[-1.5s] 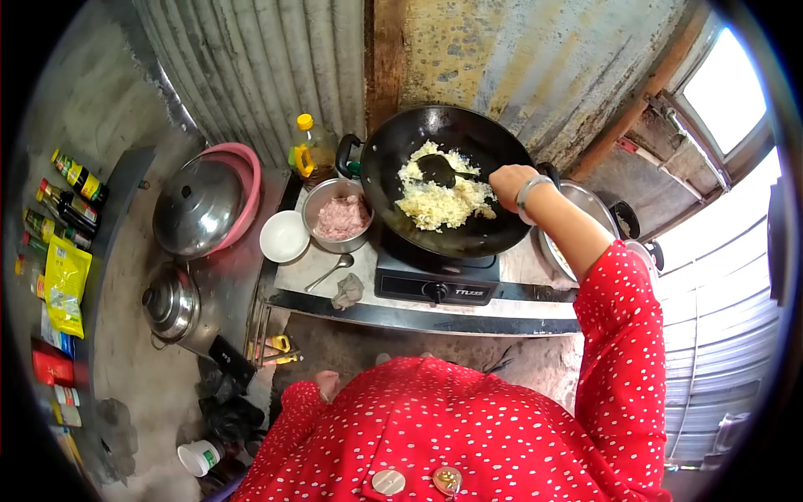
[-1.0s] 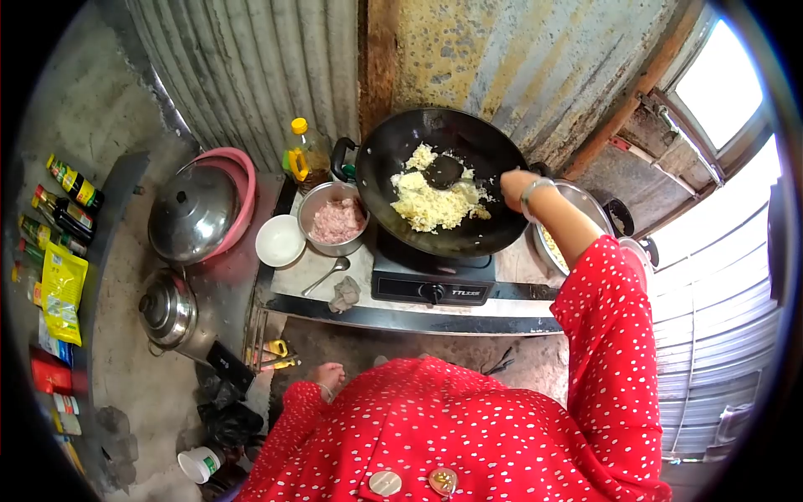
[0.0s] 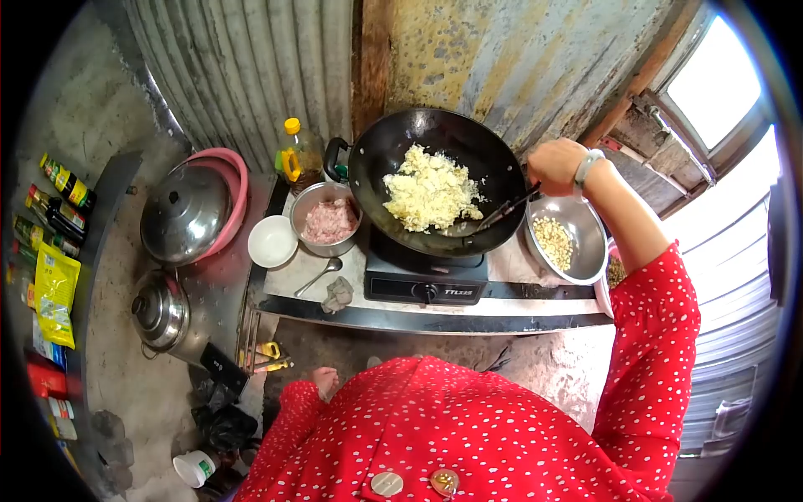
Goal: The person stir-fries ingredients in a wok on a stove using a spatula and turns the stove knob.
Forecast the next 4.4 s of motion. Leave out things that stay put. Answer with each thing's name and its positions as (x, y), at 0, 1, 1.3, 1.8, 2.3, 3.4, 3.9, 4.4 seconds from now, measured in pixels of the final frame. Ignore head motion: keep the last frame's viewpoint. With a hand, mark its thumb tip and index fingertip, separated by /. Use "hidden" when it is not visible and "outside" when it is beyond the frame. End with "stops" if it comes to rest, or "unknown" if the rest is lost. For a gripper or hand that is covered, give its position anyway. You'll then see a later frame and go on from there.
long metal spatula with dark handle: (497, 213) (488, 218) (431, 188) (463, 148) (486, 209) (477, 164) (510, 221) (471, 173)
right hand: (551, 182)/(550, 183) (522, 210)/(529, 205) (465, 206)/(464, 206) (490, 175)/(487, 174) (529, 232)/(529, 233) (510, 175)/(511, 177) (553, 176)/(555, 178) (498, 179)/(498, 179)

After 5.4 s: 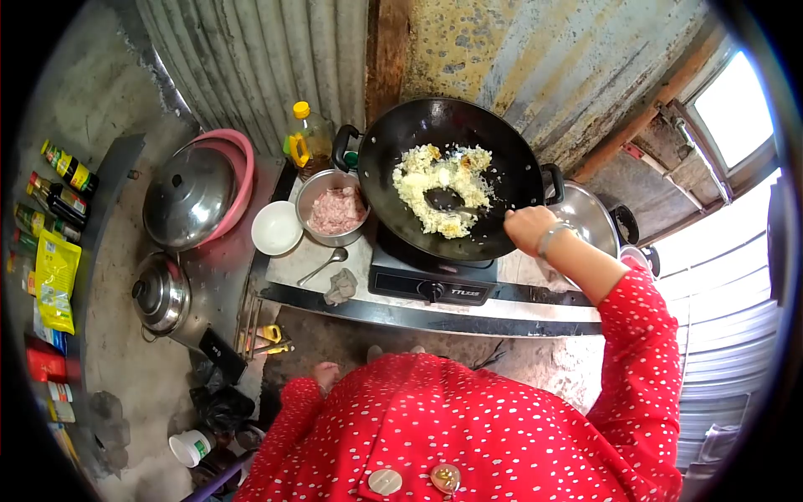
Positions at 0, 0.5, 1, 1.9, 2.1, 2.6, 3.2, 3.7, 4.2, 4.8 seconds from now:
long metal spatula with dark handle: (478, 210) (484, 191) (450, 175) (460, 168) (464, 173) (476, 196) (464, 177) (472, 177) (479, 199) (497, 203)
right hand: (515, 230)/(517, 230) (536, 203)/(536, 205) (503, 183)/(493, 177) (493, 146)/(498, 145) (507, 159)/(499, 153) (516, 217)/(513, 210) (505, 168)/(504, 170) (513, 174)/(512, 170) (527, 222)/(515, 213) (535, 216)/(533, 216)

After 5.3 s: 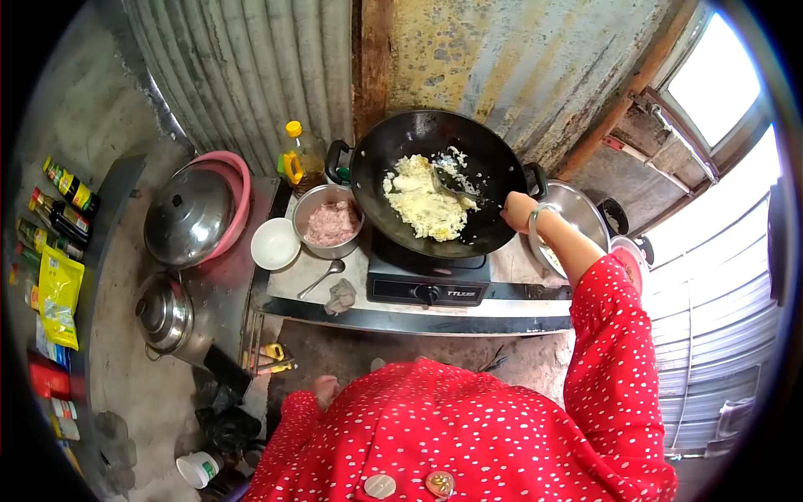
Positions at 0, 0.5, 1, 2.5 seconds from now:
long metal spatula with dark handle: (478, 200) (440, 193) (472, 211) (481, 197)
right hand: (505, 213)/(510, 213) (482, 214)/(481, 211) (520, 215)/(517, 213) (521, 219)/(520, 216)

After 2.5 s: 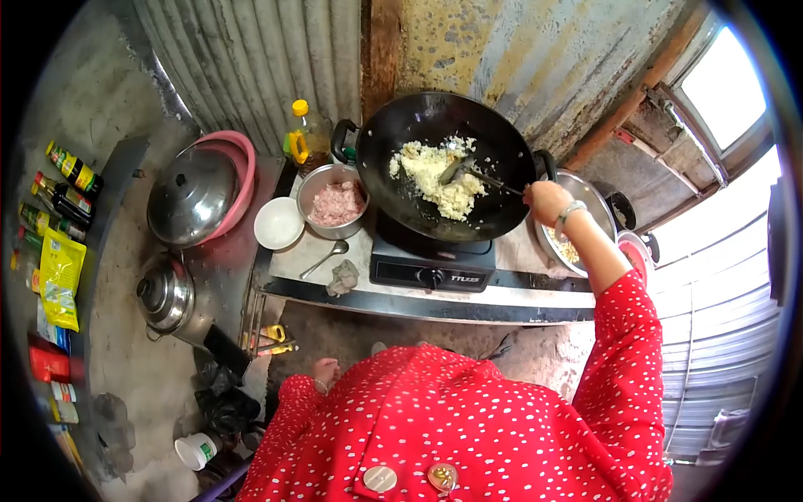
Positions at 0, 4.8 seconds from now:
long metal spatula with dark handle: (489, 181) (473, 165)
left hand: (336, 363)/(337, 361) (355, 357)/(354, 354)
right hand: (530, 205)/(529, 202) (509, 195)/(501, 185)

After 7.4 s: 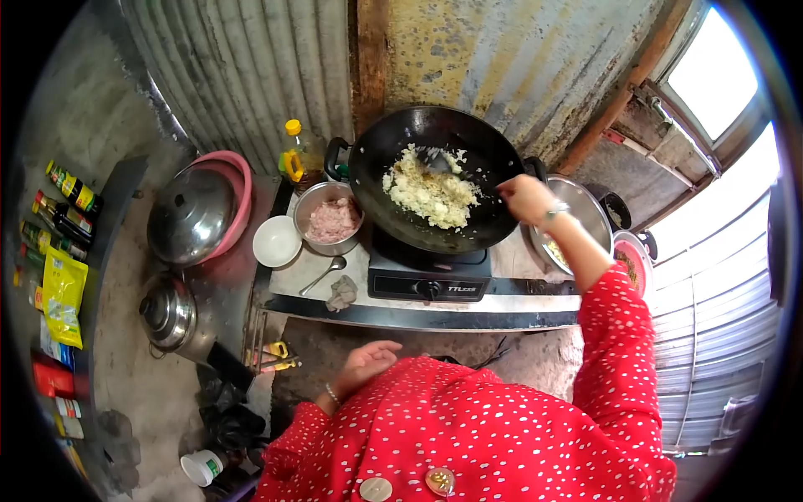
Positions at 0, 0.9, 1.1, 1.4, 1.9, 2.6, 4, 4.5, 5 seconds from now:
long metal spatula with dark handle: (473, 178) (481, 205) (464, 209) (487, 206) (479, 187) (473, 177) (496, 199) (434, 172) (508, 212)
right hand: (506, 198)/(500, 191) (521, 204)/(517, 202) (502, 223)/(501, 220) (542, 196)/(540, 196) (523, 175)/(516, 173) (510, 155)/(504, 152) (548, 168)/(550, 167) (465, 191)/(465, 193) (561, 183)/(556, 182)

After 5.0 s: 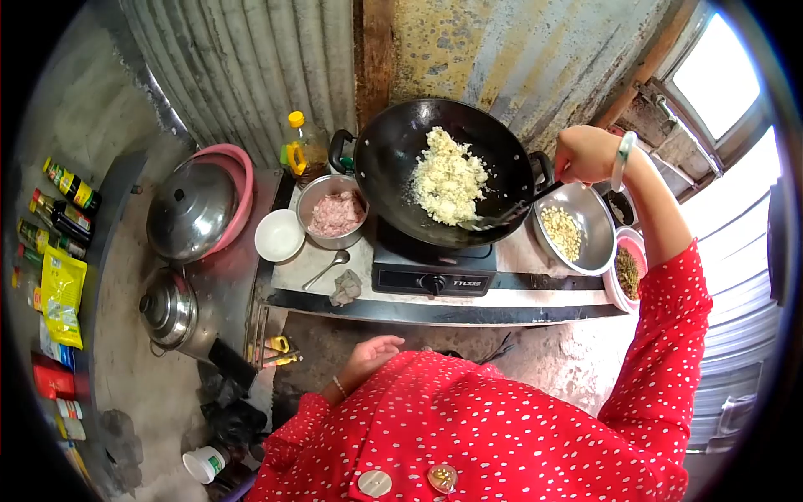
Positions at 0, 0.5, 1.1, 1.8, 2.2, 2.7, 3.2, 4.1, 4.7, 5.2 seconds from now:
long metal spatula with dark handle: (518, 207) (495, 163) (498, 200) (478, 165) (463, 210) (462, 210) (489, 221) (480, 209) (494, 210) (494, 210)
left hand: (396, 354)/(401, 342) (396, 355)/(401, 343) (400, 353)/(404, 341) (407, 356)/(412, 345) (412, 358)/(418, 345) (410, 357)/(416, 346) (405, 355)/(410, 343) (418, 332)/(422, 327) (397, 353)/(400, 346) (389, 357)/(392, 349)
right hand: (572, 179)/(567, 178) (528, 185)/(532, 186) (544, 194)/(546, 197) (533, 192)/(532, 186) (515, 234)/(503, 226) (505, 238)/(500, 230) (543, 237)/(541, 236) (526, 236)/(526, 238) (455, 295)/(462, 293) (433, 296)/(441, 292)

